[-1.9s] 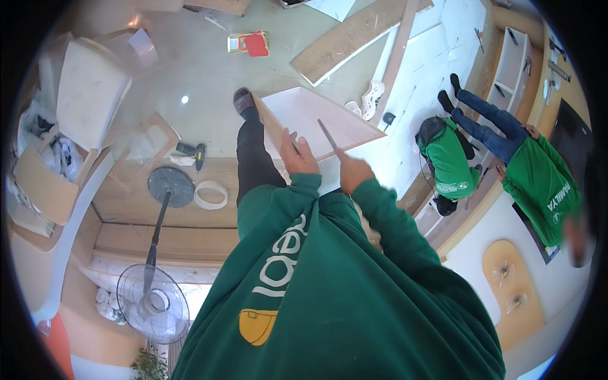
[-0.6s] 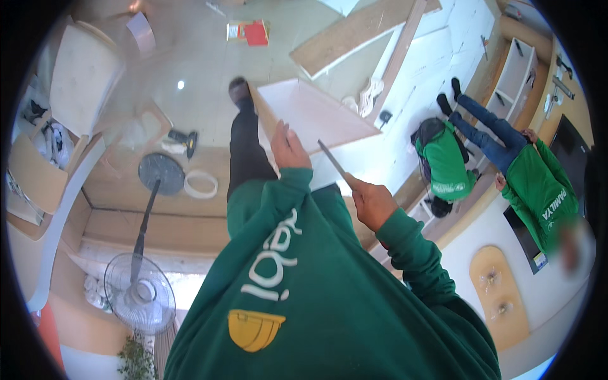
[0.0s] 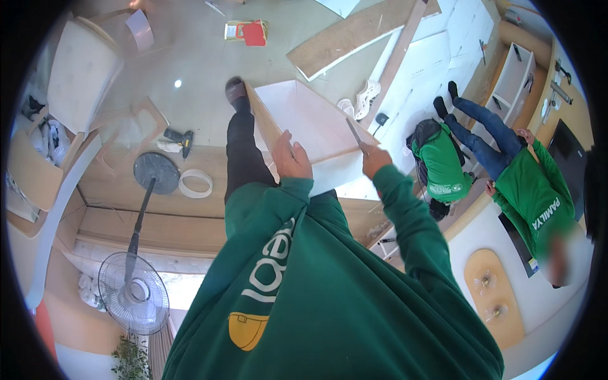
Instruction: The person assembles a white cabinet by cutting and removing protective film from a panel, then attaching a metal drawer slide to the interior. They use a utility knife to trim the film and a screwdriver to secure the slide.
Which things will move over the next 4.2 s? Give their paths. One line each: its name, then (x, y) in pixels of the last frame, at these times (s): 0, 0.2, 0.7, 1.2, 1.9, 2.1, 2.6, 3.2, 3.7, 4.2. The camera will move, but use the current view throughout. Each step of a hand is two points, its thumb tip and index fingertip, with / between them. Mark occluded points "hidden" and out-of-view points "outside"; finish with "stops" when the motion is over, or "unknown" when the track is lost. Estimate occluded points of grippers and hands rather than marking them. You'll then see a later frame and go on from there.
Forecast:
white-lined wooden drawer: (306, 128) (306, 126) (314, 132) (317, 132) (320, 134) (318, 131) (319, 132) (316, 137) (316, 138) (305, 132)
metal file with red and black handle: (362, 145) (360, 170) (382, 167) (399, 168) (313, 172) (328, 171) (313, 182) (380, 159) (381, 143) (338, 118)
left hand: (294, 146)/(284, 134) (294, 144)/(283, 132) (297, 149)/(284, 132) (290, 146)/(279, 128) (284, 146)/(274, 129) (280, 142)/(271, 126) (284, 146)/(272, 131) (292, 150)/(279, 137) (286, 134)/(276, 120) (276, 108)/(265, 100)
right hand: (365, 161)/(363, 150) (371, 188)/(366, 172) (383, 174)/(380, 162) (397, 177)/(395, 163) (328, 196)/(324, 174) (337, 191)/(333, 168) (326, 210)/(319, 193) (376, 166)/(376, 154) (378, 156)/(378, 146) (353, 134)/(347, 127)

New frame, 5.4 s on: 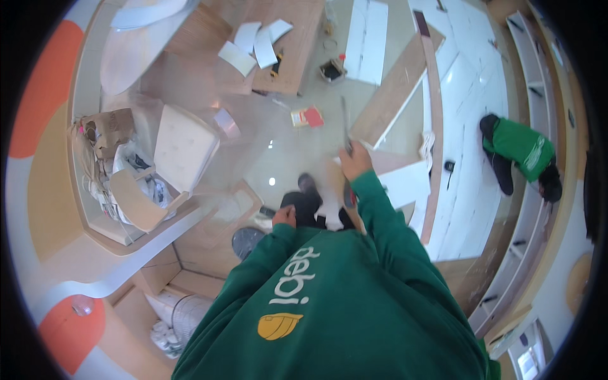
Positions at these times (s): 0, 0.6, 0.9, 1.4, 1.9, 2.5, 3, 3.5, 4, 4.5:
white-lined wooden drawer: (389, 180) (389, 180) (389, 180) (389, 180) (389, 180) (381, 170) (384, 167) (369, 167) (383, 169) (366, 179)
metal file with red and black handle: (348, 141) (300, 85) (295, 67) stops
yellow and black utility knife: (276, 65) (276, 65) (276, 65) (274, 90) (352, 133) (441, 275) (448, 259) (490, 209) (464, 151) (381, 141)
left hand: (295, 205)/(292, 204) (283, 191)/(266, 186) (273, 185)/(261, 182) (273, 185)/(262, 182) (324, 186)/(315, 171) (354, 182)/(342, 176) (353, 173)/(339, 170) (336, 167)/(322, 160) (348, 172)/(333, 171) (341, 198)/(328, 203)
right hand: (343, 149)/(346, 145) (297, 93)/(302, 88) (278, 74)/(285, 66) (266, 93)/(269, 93) (352, 149)/(343, 131) (435, 275)/(431, 267) (442, 260)/(445, 247) (485, 208)/(481, 204) (462, 155)/(456, 144) (378, 147)/(371, 147)

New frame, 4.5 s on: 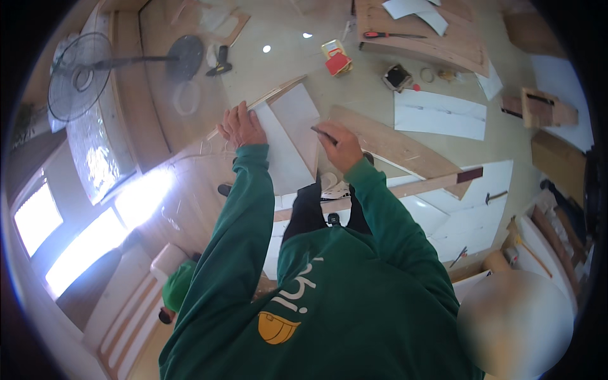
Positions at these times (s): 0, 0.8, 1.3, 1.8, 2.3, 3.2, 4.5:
white-lined wooden drawer: (283, 133) (283, 145) (286, 143) (283, 144) (286, 148) (284, 147) (284, 143)
yellow and black utility knife: (328, 137) (296, 100) (310, 127) (328, 167) (299, 100) hidden (327, 163)
right hand: (321, 136)/(319, 128) (273, 107)/(270, 101) (296, 137)/(290, 133) (315, 168)/(308, 164) (274, 107)/(268, 102) (274, 104)/(268, 99) (316, 166)/(308, 163)

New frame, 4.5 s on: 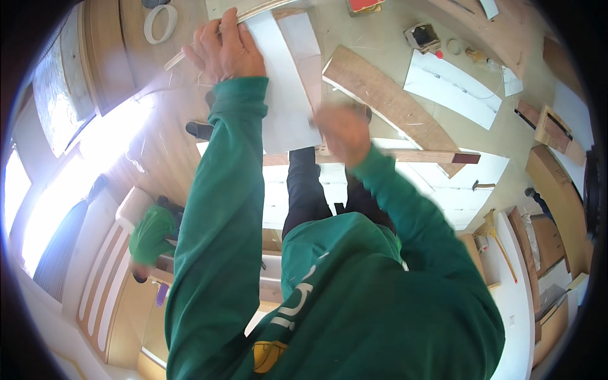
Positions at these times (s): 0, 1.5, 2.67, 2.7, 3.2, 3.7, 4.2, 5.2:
white-lined wooden drawer: (283, 81) (286, 82) (294, 66) (296, 64) (290, 26) (296, 20) (296, 30) (289, 47)
metal file with red and black handle: (461, 6) (461, 6) (461, 6) (461, 6) (461, 6) outside (454, 42) (288, 63)
yellow and black utility knife: (337, 118) (293, 31) (379, 163) (378, 158) (410, 12) (389, 56) stops
left hand: (245, 27)/(236, 12) (242, 26)/(227, 9) (252, 42)/(220, 21) (254, 43)/(220, 21) (243, 55)/(215, 39) (247, 57)/(212, 45) (251, 53)/(216, 36) (257, 68)/(254, 11)
right hand: (324, 120)/(315, 115) (282, 33)/(276, 22) (417, 155)/(414, 154) (419, 146)/(415, 145) outside outside/(441, 11) (451, 49)/(447, 48) (275, 86)/(289, 63)

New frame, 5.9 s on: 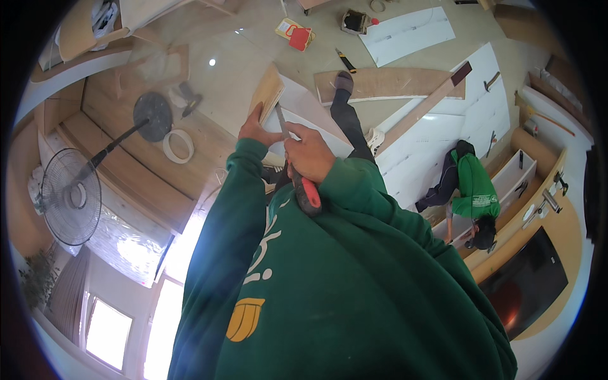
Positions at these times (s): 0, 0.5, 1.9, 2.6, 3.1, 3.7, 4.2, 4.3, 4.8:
metal file with red and black handle: (290, 147) (289, 139) (296, 137) (297, 141) (311, 126) (301, 126) (317, 128) (311, 149) (329, 134)
right hand: (288, 145)/(284, 130) (287, 136)/(284, 124) (294, 132)/(290, 119) (296, 139)/(292, 125) (303, 126)/(302, 117) (294, 132)/(292, 122) (310, 134)/(305, 125) (314, 159)/(308, 146) (322, 136)/(318, 127)

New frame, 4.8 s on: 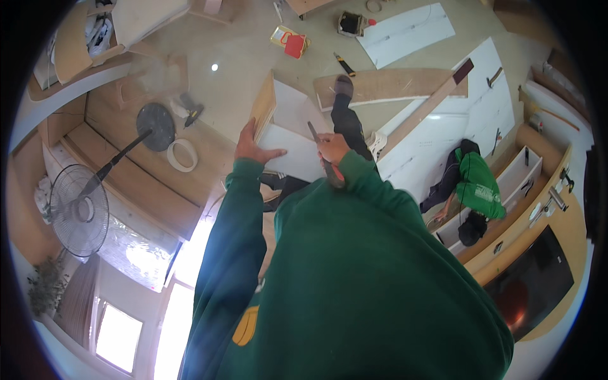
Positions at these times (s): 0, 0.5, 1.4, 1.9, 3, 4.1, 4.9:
metal file with red and black handle: (321, 152) (313, 163) (309, 167) (315, 154) (315, 157) (368, 158) (330, 171)
left hand: (284, 149)/(252, 117) (283, 153)/(251, 122) (283, 157)/(252, 125) (283, 157)/(251, 124) (283, 158)/(249, 124) (318, 159)/(325, 146) (297, 138)/(292, 134)
right hand: (317, 151)/(313, 141) (313, 166)/(309, 154) (309, 165)/(306, 152) (312, 151)/(310, 141) (315, 158)/(309, 148) (362, 162)/(359, 149) (336, 180)/(332, 165)

